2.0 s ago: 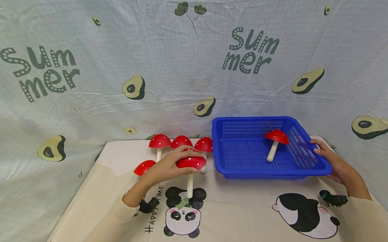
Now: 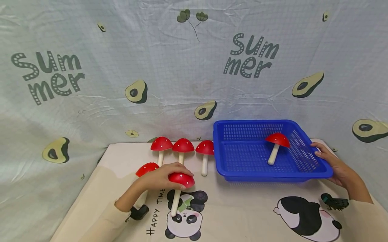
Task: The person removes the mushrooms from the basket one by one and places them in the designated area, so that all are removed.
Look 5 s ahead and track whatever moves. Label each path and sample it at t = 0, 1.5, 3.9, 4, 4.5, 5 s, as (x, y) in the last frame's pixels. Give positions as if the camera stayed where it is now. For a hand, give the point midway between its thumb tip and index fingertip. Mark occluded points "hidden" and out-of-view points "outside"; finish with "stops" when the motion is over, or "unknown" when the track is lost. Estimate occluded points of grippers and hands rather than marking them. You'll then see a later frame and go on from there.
left hand: (187, 182) (182, 179) (242, 144) (244, 143) (259, 137) (267, 136)

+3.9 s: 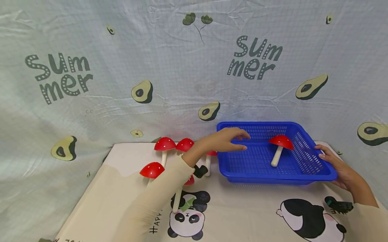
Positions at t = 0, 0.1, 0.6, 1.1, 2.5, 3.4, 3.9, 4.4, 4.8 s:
red-capped toy mushroom: (280, 147) (280, 147) (280, 147) (280, 147) (281, 155) (271, 145) (259, 132) (242, 132) (232, 140)
left hand: (245, 145) (247, 144) (262, 138) (270, 137) (281, 150) (276, 142) (264, 124) (248, 124) (239, 132)

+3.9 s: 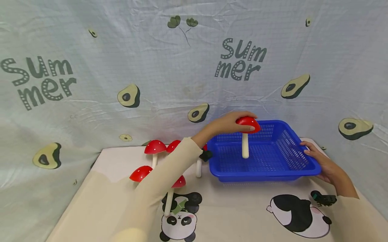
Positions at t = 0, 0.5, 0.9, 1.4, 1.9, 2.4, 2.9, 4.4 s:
red-capped toy mushroom: (247, 132) (230, 132) (220, 141) (208, 147) (198, 152) (193, 160) (191, 164) (190, 175)
left hand: (252, 124) (236, 124) (227, 133) (215, 139) (205, 147) (199, 154) (197, 158) (197, 168)

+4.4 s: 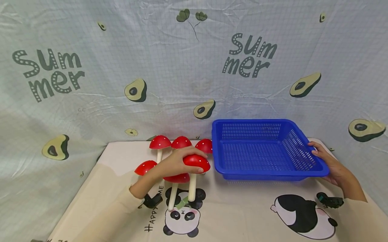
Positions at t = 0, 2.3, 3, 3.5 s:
red-capped toy mushroom: (195, 171) (203, 185) (202, 191) (204, 187)
left hand: (202, 164) (207, 177) (206, 186) (208, 180)

